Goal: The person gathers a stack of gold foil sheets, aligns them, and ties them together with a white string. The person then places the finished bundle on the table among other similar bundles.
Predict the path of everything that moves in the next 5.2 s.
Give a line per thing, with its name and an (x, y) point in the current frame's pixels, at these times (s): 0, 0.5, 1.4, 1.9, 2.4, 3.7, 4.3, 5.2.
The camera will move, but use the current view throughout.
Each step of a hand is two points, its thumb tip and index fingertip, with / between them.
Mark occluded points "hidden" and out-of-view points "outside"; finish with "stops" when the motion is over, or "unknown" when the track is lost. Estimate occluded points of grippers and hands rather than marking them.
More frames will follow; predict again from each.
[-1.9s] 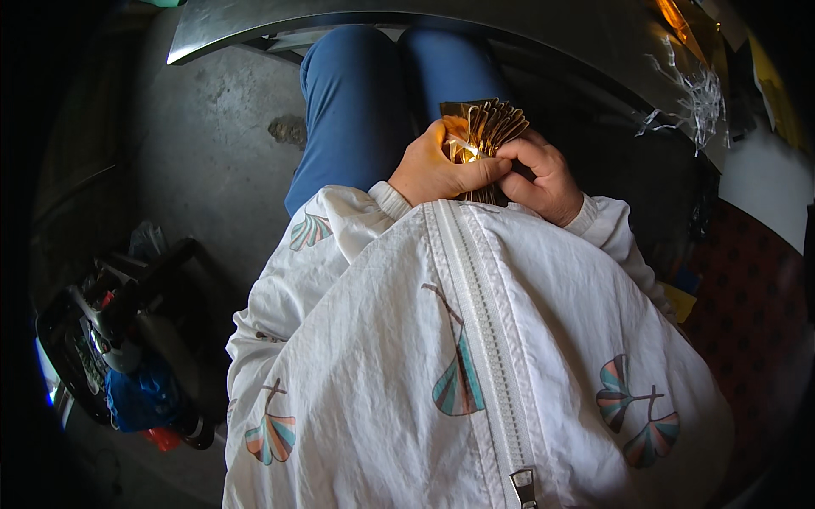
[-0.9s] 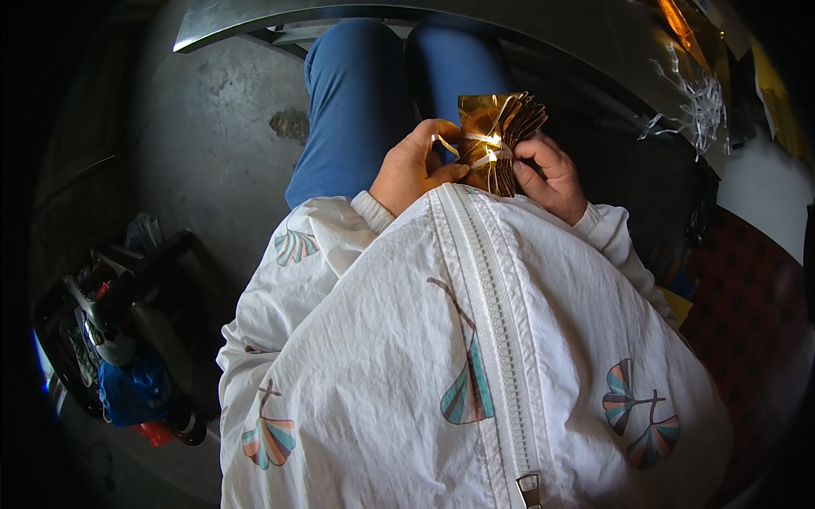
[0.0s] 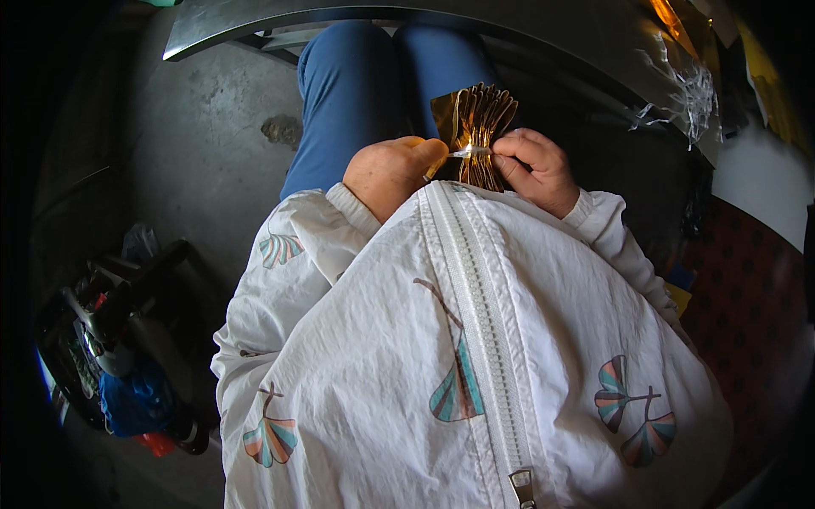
stack of folded gold foil sheets: (475, 136) (476, 134) (475, 131) (472, 135) (477, 138) (484, 164) (474, 166) (467, 174)
white string: (474, 151) (471, 146) (471, 147) (475, 149) (477, 150) (475, 158) (471, 159) (463, 176)
left hand: (434, 182)/(437, 158) (416, 153)/(432, 138) (414, 170)/(425, 155) (432, 192)/(425, 179) (438, 190)/(437, 176) (425, 181)/(419, 147) (397, 144)/(421, 138) (405, 177)/(407, 170)
right hand: (494, 159)/(492, 150) (503, 153)/(498, 144) (506, 142)/(501, 134) (521, 140)/(492, 79) (530, 128)/(471, 103) (498, 149)/(518, 157) (496, 152)/(499, 169) (519, 183)/(496, 172)

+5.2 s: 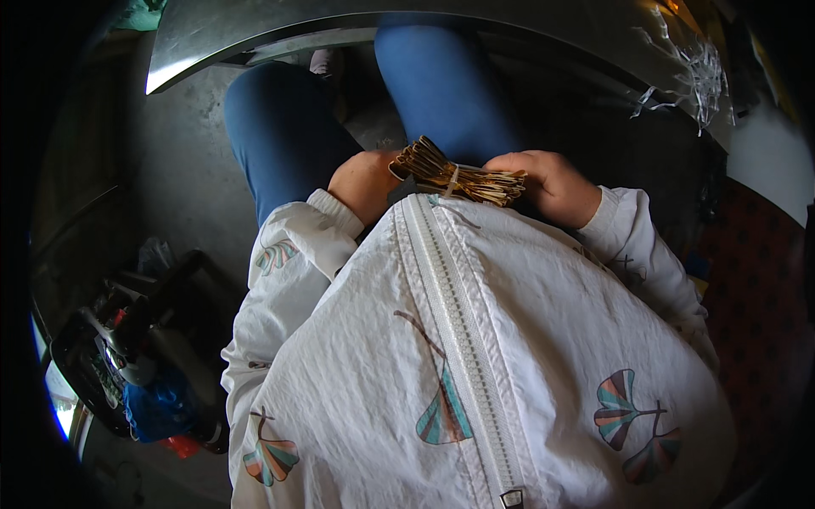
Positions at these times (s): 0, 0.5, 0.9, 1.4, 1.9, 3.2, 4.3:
stack of folded gold foil sheets: (457, 176) (457, 171) (456, 160) (437, 98) (418, 98) (398, 137) (406, 141)
white string: (453, 178) (451, 174) (450, 161) (434, 96) (412, 94) (395, 140) hidden
left hand: (395, 183)/(398, 174) (408, 191)/(406, 190) (422, 172)/(411, 170) (404, 116)/(394, 117) (376, 143)/(384, 141) (378, 117)/(380, 116) (395, 136)/(405, 117)
right hand: (512, 183)/(485, 173) (500, 202)/(493, 169) (486, 190)/(501, 163) (476, 101)/(501, 111) (447, 79)/(468, 72) (399, 92)/(395, 83) (397, 86)/(391, 87)

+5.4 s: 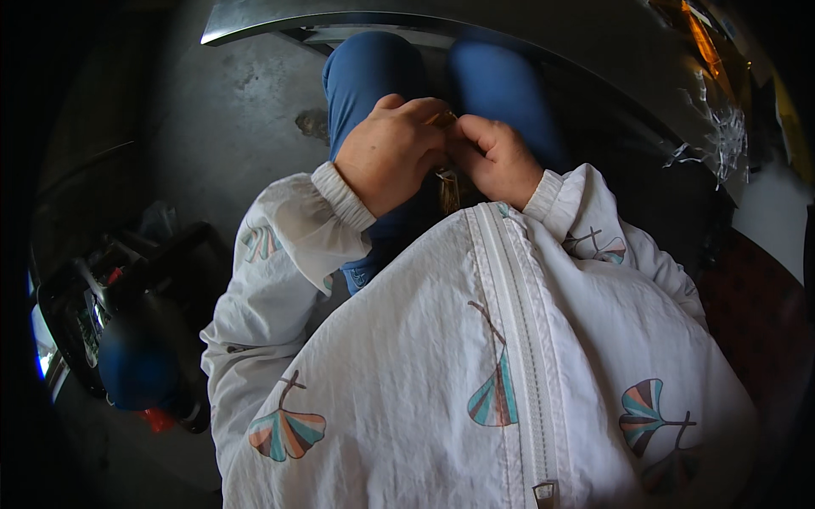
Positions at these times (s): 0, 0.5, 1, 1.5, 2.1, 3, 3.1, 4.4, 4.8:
stack of folded gold foil sheets: (447, 172) (447, 176) (439, 172) (432, 166) (441, 165) (463, 186) (463, 186) (423, 179) (410, 191)
white string: (446, 173) (446, 176) (441, 172) (443, 126) (439, 129) hidden hidden hidden hidden
left hand: (437, 153)/(443, 145) (438, 162)/(445, 154) (431, 149)/(433, 145) (446, 133)/(434, 124) (429, 143)/(428, 120) (435, 158)/(449, 144) (438, 161)/(448, 146) (433, 144)/(415, 135) (414, 168)/(394, 164)
right hand: (447, 147)/(443, 145) (451, 160)/(449, 157) (445, 155)/(441, 150) (451, 158)/(447, 156) (453, 148)/(449, 150) (454, 153)/(457, 152) (454, 151)/(456, 151) (438, 154)/(431, 157) (421, 166)/(415, 166)

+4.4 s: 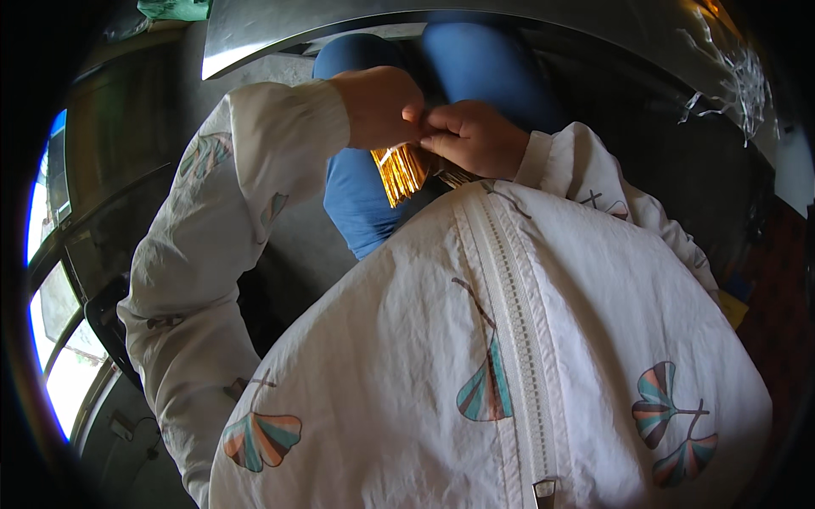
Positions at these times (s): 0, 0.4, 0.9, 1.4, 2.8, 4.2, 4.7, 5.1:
stack of folded gold foil sheets: (414, 168) (400, 181) (407, 178) (404, 173) (405, 175) (411, 180) (410, 170) (406, 157)
white string: hidden hidden hidden (409, 159) (405, 170) (436, 150) stops
left hand: (414, 133)/(399, 128) (397, 160)/(381, 159) (400, 144)/(406, 150) (392, 153)/(396, 158) (392, 160)/(397, 164) (409, 175)/(413, 165) (411, 178)/(411, 174) (417, 175)/(416, 163)
right hand: (426, 141)/(421, 145) (408, 157)/(406, 156) (410, 153)/(409, 156) (425, 156)/(422, 156) (414, 173)/(429, 171) (421, 170)/(424, 165) (416, 159)/(421, 159) (418, 163)/(423, 162)

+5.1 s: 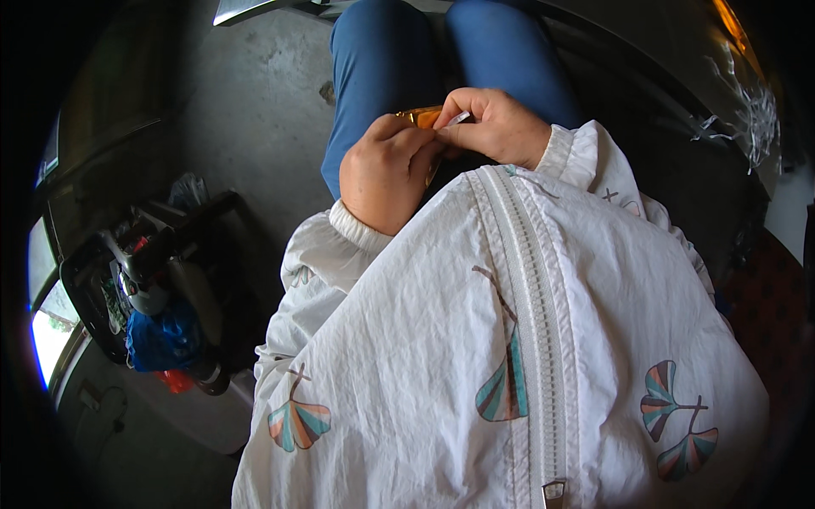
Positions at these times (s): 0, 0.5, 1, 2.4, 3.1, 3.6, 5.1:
white string: (456, 121) (449, 118) (425, 121) (427, 118) (430, 138) (431, 140) (425, 144)
left hand: (433, 145)/(434, 132) (430, 142)/(426, 137) (421, 141)/(415, 140) (417, 145)/(412, 139) (423, 144)/(419, 139) (421, 147)/(418, 139) (408, 143)/(400, 146)
right hand: (435, 133)/(440, 133) (430, 129)/(433, 132) (441, 146)/(429, 131) (437, 145)/(421, 131) (440, 140)/(430, 129) (438, 143)/(434, 133) (448, 150)/(450, 149)

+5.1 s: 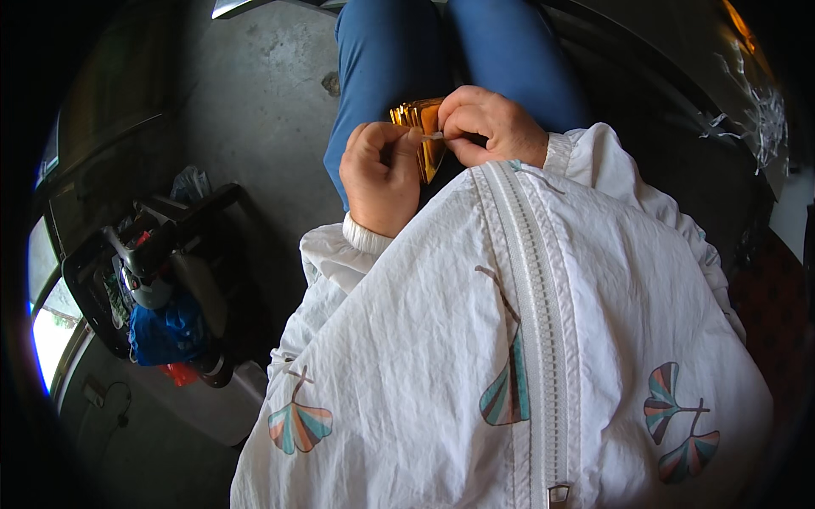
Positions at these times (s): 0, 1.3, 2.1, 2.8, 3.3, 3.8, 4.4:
stack of folded gold foil sheets: (424, 130) (420, 126) (451, 77) (454, 73) (488, 72) (491, 75) (495, 10)
white string: (429, 136) (425, 133) (467, 83) (462, 73) (486, 69) (491, 65) outside
left hand: (412, 134)/(403, 138) (433, 144)/(388, 131) (403, 87)/(400, 58) (392, 49)/(407, 49) (432, 11)/(448, 46) (443, 16)/(450, 49) outside
right hand: (453, 141)/(455, 141) (454, 139)/(453, 138) (470, 118)/(469, 71) (460, 104)/(469, 67) (515, 15)/(490, 33) (519, 15)/(494, 40) (533, 21)/outside

